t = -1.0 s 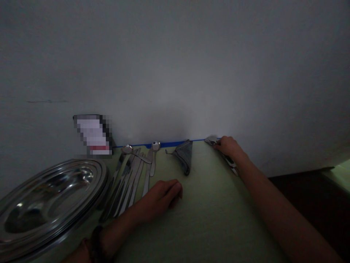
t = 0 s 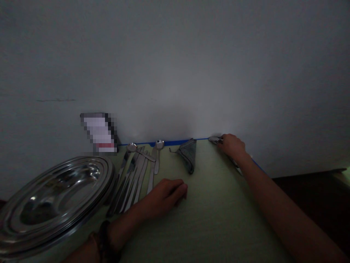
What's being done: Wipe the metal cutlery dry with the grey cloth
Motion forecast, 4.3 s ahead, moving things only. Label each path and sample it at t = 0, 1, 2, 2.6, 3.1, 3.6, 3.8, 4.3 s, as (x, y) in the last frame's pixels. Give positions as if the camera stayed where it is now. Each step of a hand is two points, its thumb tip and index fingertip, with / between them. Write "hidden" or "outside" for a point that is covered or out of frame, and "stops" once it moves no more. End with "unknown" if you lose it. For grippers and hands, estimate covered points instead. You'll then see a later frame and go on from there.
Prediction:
square-tipped metal spoon: (158, 155) (158, 155) (176, 175) (179, 177) (183, 174) (174, 164) (173, 164) (170, 163)
grey cloth: (188, 154) (182, 154) (195, 141) (192, 147) (190, 143) (185, 148) (181, 150) (181, 149)
left hand: (187, 186)/(183, 202) (176, 185)/(175, 174) (172, 180)/(174, 176) (176, 181)/(169, 185) (178, 182)/(173, 191) (172, 171)/(172, 177) (171, 171)/(173, 175) (171, 172)/(173, 169)
right hand: (219, 143)/(221, 140) (182, 155)/(184, 149) (198, 143)/(195, 143) (201, 144)/(197, 140) (198, 140)/(195, 136) (191, 149)/(188, 145) (189, 145)/(184, 146) (190, 144)/(185, 143)

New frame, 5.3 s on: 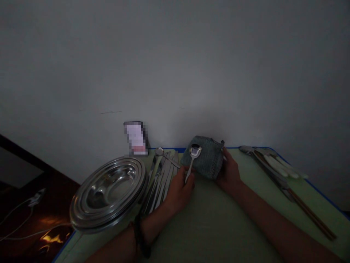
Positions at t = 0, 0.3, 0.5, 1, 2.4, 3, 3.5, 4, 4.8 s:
square-tipped metal spoon: (191, 165) (196, 167) (196, 168) (197, 176) (199, 179) stops
left hand: (193, 174)/(195, 172) (196, 175)/(199, 175) (197, 177)/(200, 178) (199, 180)/(200, 182) (204, 184)/(200, 191) (205, 187)/(202, 192) (205, 187)/(199, 193) (204, 186)/(200, 193) (204, 186)/(201, 190)
right hand: (221, 148)/(209, 150) (214, 152)/(207, 153) (206, 158)/(201, 158) (207, 155)/(202, 155) (207, 155)/(205, 151) (207, 155)/(204, 152) (207, 156)/(205, 152) (207, 159)/(206, 154) (206, 156)/(203, 155)

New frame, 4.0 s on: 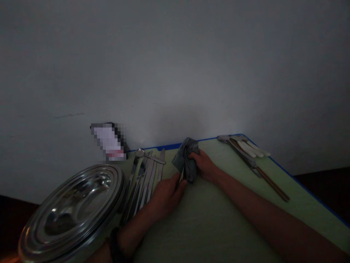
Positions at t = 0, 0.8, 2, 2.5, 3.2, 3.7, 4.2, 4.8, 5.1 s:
grey cloth: (186, 158) (185, 157) (188, 156) (187, 155) (189, 156) (188, 159) (190, 155) (191, 152) (190, 155)
right hand: (187, 155)/(186, 150) (185, 152)/(183, 151) (187, 151)/(185, 149) (190, 148)/(186, 147) (190, 148)/(184, 150) (186, 154)/(184, 148) (192, 145)/(186, 149) (195, 145)/(194, 142) (196, 147)/(191, 147)

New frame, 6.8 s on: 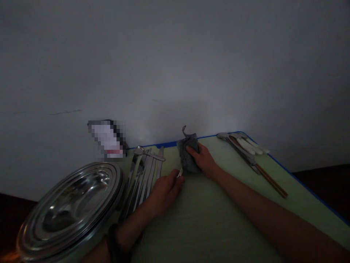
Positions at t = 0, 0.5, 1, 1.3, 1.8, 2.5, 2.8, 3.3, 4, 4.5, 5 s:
square-tipped metal spoon: (181, 171) (182, 167) (182, 157) (180, 155) (180, 159) (181, 165) (179, 163) (180, 167) (177, 161) (178, 166) (182, 172)
grey cloth: (188, 153) (190, 153) (195, 150) (195, 149) (189, 150) (190, 154) (189, 154) (189, 155) (189, 155) stops
left hand: (183, 178)/(181, 186) (181, 174)/(183, 181) (176, 167)/(182, 172) (172, 164)/(178, 165) (176, 168)/(178, 168) (178, 172)/(181, 174) (177, 170)/(179, 172) (178, 174)/(181, 174) (177, 168)/(180, 168) (179, 171)/(182, 172) (184, 179)/(181, 174)
right hand: (186, 147)/(185, 146) (197, 138)/(186, 145) (202, 138)/(189, 144) (201, 138)/(188, 144) (190, 145)/(186, 145) (191, 143)/(188, 145) (187, 149)/(186, 147) (190, 143)/(188, 145) (189, 144)/(187, 146) (185, 149)/(183, 148) (184, 149)/(181, 151)

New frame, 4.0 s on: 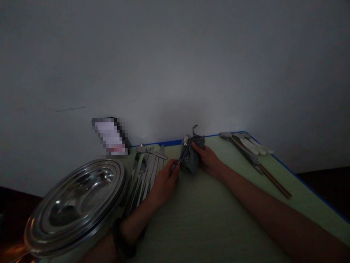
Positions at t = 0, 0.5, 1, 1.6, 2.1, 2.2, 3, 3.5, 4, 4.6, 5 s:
square-tipped metal spoon: (180, 159) (181, 164) (185, 170) (186, 168) (183, 168) (185, 167) (187, 171) (190, 167) (184, 149) (177, 165) (174, 161)
grey cloth: (192, 153) (191, 152) (190, 154) (192, 152) (191, 152) (192, 152) (191, 154) (197, 150) (187, 158) (191, 169) (191, 156)
left hand: (180, 166)/(183, 166) (182, 169)/(185, 170) (187, 177)/(184, 172) (186, 175)/(185, 171) (186, 175)/(184, 172) (186, 176)/(185, 175) (191, 183)/(185, 184) (189, 180)/(188, 189) (188, 171)/(187, 191) (172, 159)/(176, 172) (168, 158)/(163, 154)
right hand: (192, 142)/(190, 145) (189, 147)/(186, 147) (188, 147)/(184, 149) (194, 143)/(187, 145) (190, 145)/(190, 142) (193, 142)/(189, 144) (188, 146)/(186, 148) (199, 138)/(191, 143) (183, 150)/(180, 158) (186, 172)/(184, 172) (198, 141)/(187, 151)

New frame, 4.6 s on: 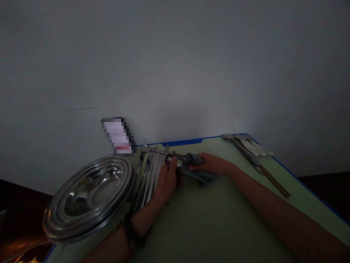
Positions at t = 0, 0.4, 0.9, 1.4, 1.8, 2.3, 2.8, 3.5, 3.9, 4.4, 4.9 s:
square-tipped metal spoon: (182, 163) (179, 159) (182, 166) (184, 157) (193, 158) (190, 166) (195, 167) (193, 162) (204, 173) (231, 135) (226, 151)
grey cloth: (195, 167) (194, 156) (192, 168) (192, 148) (198, 143) (191, 153) (202, 145) (184, 150) stops
left hand: (177, 158)/(181, 169) (173, 156)/(168, 153) (173, 155)/(174, 156) (177, 158)/(175, 157) (200, 180)/(195, 174) (198, 187)/(197, 183) (197, 193)/(199, 191) (192, 190)/(195, 183) (195, 192)/(202, 185) (198, 186)/(200, 172) (199, 186)/(201, 181)
right hand: (190, 170)/(188, 171) (201, 141)/(190, 151) (195, 165)/(187, 164) (198, 146)/(192, 147) (202, 140)/(198, 142) (191, 156)/(189, 154) (201, 142)/(199, 143) (201, 141)/(197, 145) (208, 165)/(217, 173) (235, 135)/(239, 143) (229, 154)/(230, 155)

